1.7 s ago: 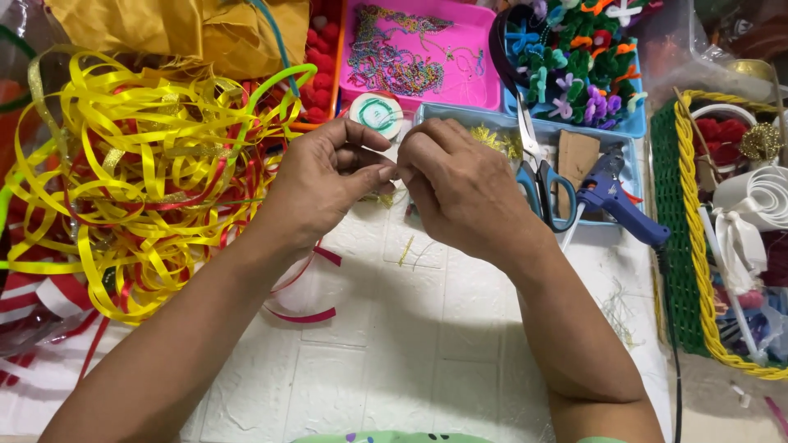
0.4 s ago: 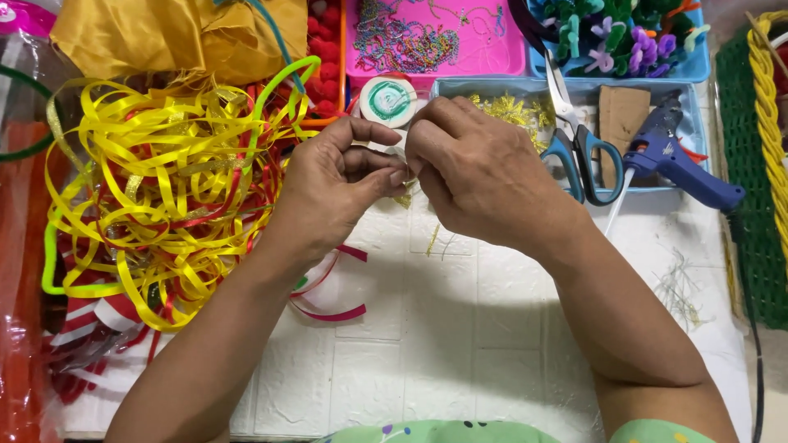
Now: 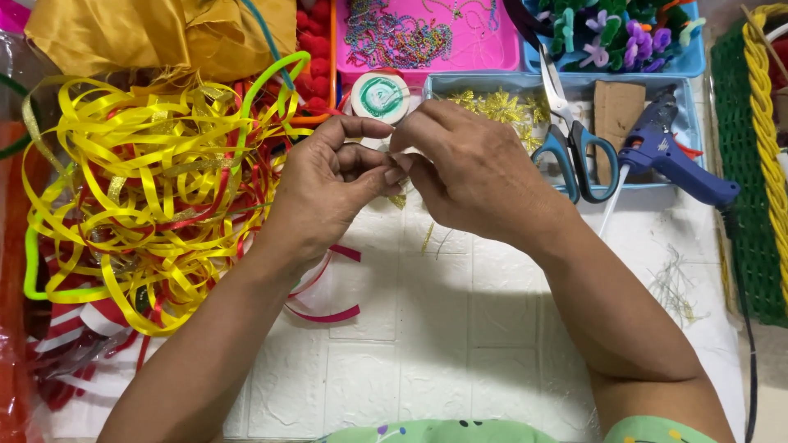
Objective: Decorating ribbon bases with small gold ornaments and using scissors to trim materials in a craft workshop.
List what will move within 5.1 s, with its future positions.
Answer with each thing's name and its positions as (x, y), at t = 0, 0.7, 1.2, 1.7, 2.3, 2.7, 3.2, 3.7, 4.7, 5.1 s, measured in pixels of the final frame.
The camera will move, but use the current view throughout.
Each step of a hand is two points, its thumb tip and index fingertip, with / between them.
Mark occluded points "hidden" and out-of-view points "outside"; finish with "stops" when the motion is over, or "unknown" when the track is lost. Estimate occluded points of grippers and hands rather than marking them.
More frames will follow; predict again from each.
small gold ribbon bow: (399, 192) (396, 156) (416, 130) (409, 133) (412, 133) (424, 120) (421, 147) (427, 145) (421, 140) (417, 128)
left hand: (401, 169)/(385, 136) (388, 141)/(367, 106) (416, 123)/(389, 68) (396, 129)/(383, 65) (392, 124)/(406, 78) (410, 124)/(419, 95) (407, 124)/(407, 99) (421, 136)/(420, 117) (405, 132)/(412, 125) (411, 135)/(410, 135)
right hand: (410, 151)/(405, 149) (400, 142)/(417, 148) (424, 121)/(427, 115) (419, 122)/(411, 121) (429, 124)/(426, 133) (428, 120)/(442, 134) (428, 132)/(437, 147) (433, 123)/(438, 138) (423, 110)/(429, 129) (429, 114)/(432, 126)

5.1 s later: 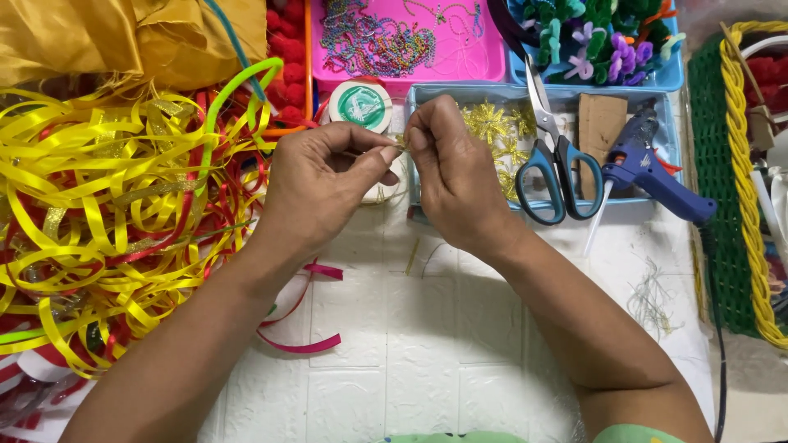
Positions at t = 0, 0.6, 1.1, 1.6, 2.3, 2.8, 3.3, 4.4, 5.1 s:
blue and black scissors: (550, 138) (550, 138) (550, 138) (550, 138) (550, 138) (550, 138) (550, 138) (533, 221) (469, 309)
small gold ribbon bow: (401, 145) (406, 151) (405, 145) (423, 173) (398, 177) (384, 164) (425, 181) (409, 200) (416, 209)
left hand: (395, 152)/(394, 151) (403, 156)/(398, 160) (387, 141)/(384, 153) (402, 159)/(419, 167) (400, 165)/(403, 137) (398, 167)/(403, 121) (419, 176)/(393, 124) (399, 187)/(377, 167) (405, 191)/(387, 169)
right hand: (414, 131)/(418, 144) (415, 137)/(422, 149) (422, 120)/(434, 138) (406, 138)/(427, 149) (417, 129)/(422, 146) (396, 154)/(410, 123) (434, 148)/(445, 119) (558, 286)/(553, 242) (513, 356)/(469, 376)

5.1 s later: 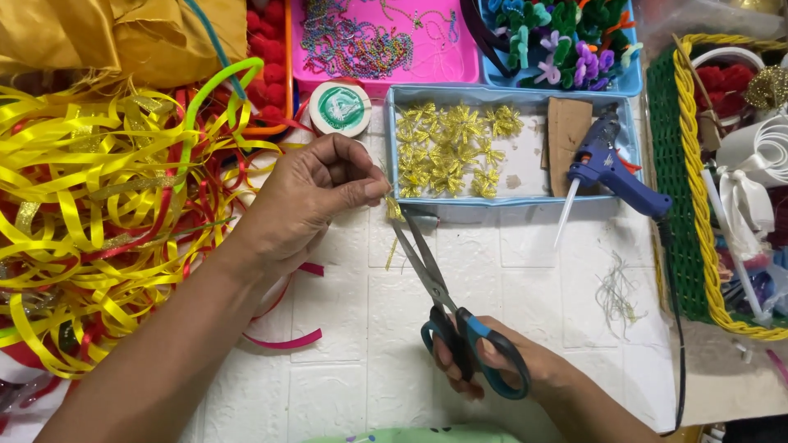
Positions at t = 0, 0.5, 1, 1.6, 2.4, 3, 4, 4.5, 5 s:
blue and black scissors: (445, 303) (446, 294) (444, 297) (443, 297) (444, 300) (442, 303) (440, 302) (452, 288) (519, 136)
small gold ribbon bow: (393, 207) (399, 220) (394, 223) (392, 225) (396, 228) (397, 233) (399, 236) (398, 230) (397, 198)
left hand: (382, 189)/(365, 168) (390, 205)/(372, 173) (384, 210)/(366, 185) (384, 211)/(368, 186) (386, 214)/(366, 193) (387, 219)/(367, 195) (390, 223)/(367, 200) (387, 218)/(364, 197) (383, 190)/(355, 174)
right hand: (485, 345)/(446, 367) (481, 338)/(443, 352) (463, 342)/(441, 347) (461, 342)/(443, 349) (465, 343)/(450, 355) (465, 351)/(441, 355) (462, 348)/(438, 352) (461, 334)/(448, 340) (527, 180)/(560, 162)

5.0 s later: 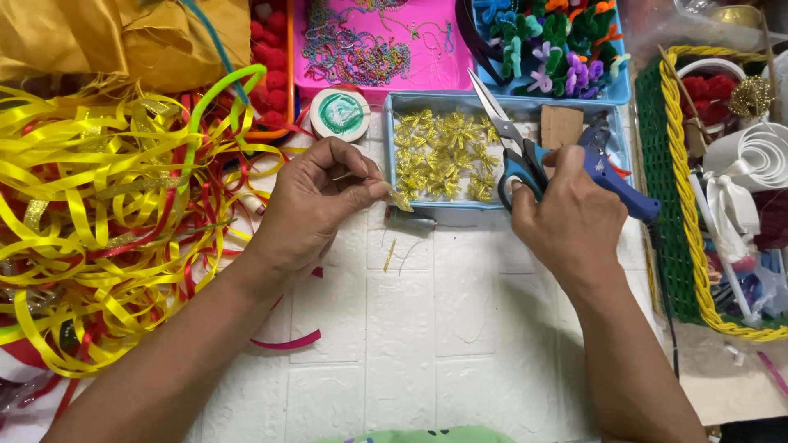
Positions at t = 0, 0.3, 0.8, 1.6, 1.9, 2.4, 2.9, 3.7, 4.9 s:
small gold ribbon bow: (398, 199) (391, 184) (383, 160) (373, 135) (372, 135) (373, 133) (371, 137) (361, 134) (365, 144)
left hand: (383, 191)/(357, 176) (375, 175)/(356, 160) (382, 153)/(354, 116) (382, 146)/(374, 155) (379, 147)/(378, 146) (374, 145)/(374, 134) (362, 136)/(367, 106) (364, 138)/(359, 135) (367, 151)/(361, 153)
right hand: (523, 184)/(555, 167) (525, 176)/(546, 177) (405, 169)/(415, 176) (406, 143)/(412, 159) (408, 148)/(408, 160) (385, 154)/(401, 168) (381, 153)/(379, 177) (376, 165)/(385, 174) (398, 148)/(404, 167)

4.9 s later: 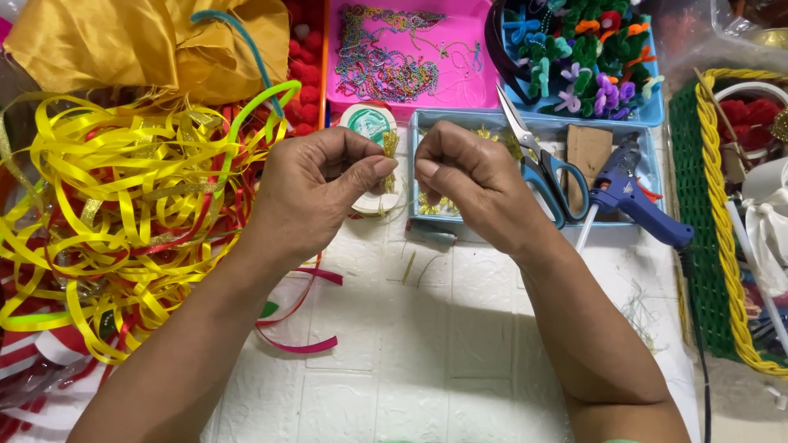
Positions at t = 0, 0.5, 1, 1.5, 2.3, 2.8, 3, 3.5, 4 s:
small gold ribbon bow: (389, 158) (391, 158) (391, 157) (391, 158) (403, 171) (400, 171) (402, 171) (400, 183) (416, 170)
left hand: (391, 164)/(385, 166) (394, 164)/(388, 167) (392, 163)/(388, 162) (393, 164)/(390, 164) (398, 177)/(392, 178) (394, 179)/(384, 181) (396, 182)/(386, 184) (394, 169)/(400, 157) (385, 160)/(387, 156)
right hand: (421, 162)/(426, 181) (397, 180)/(413, 188) (403, 185)/(405, 187) (397, 182)/(403, 184) (415, 182)/(417, 194) (413, 172)/(412, 185) (416, 164)/(403, 158) (408, 173)/(414, 180) (425, 152)/(428, 158)

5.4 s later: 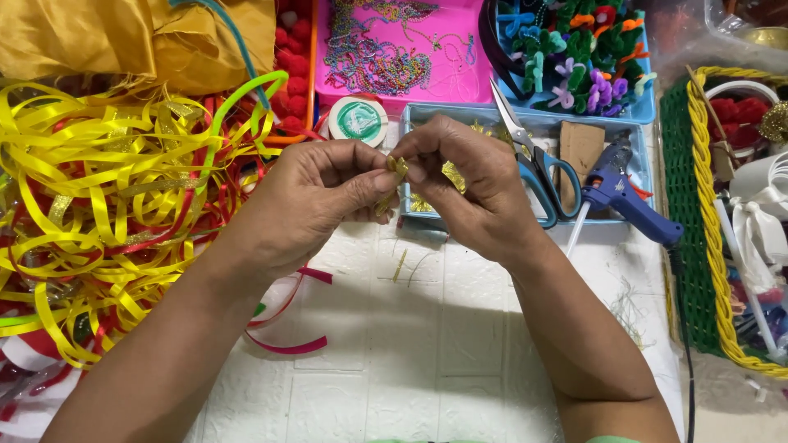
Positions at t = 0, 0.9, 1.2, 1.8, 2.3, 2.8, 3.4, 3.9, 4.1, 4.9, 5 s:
small gold ribbon bow: (395, 172) (399, 170) (400, 167) (401, 166) (400, 163) (401, 161) (393, 166) (393, 157) (384, 144) (394, 159) (393, 160)
left hand: (391, 182)/(398, 178) (396, 180)/(386, 170) (396, 176)/(385, 170) (398, 180)/(396, 168) (397, 175)/(391, 166) (400, 175)/(400, 173) (385, 157)/(384, 154) (393, 161)/(390, 160) (382, 149)/(383, 147) (394, 161)/(389, 150) (394, 161)/(385, 150)
right hand: (408, 161)/(400, 162) (412, 165)/(415, 174) (415, 158)/(420, 171) (417, 153)/(428, 174) (414, 164)/(420, 171) (414, 162)/(415, 161) (419, 155)/(425, 168) (423, 141)/(419, 156) (404, 162)/(401, 166) (401, 165)/(410, 168) (401, 167)/(409, 173)

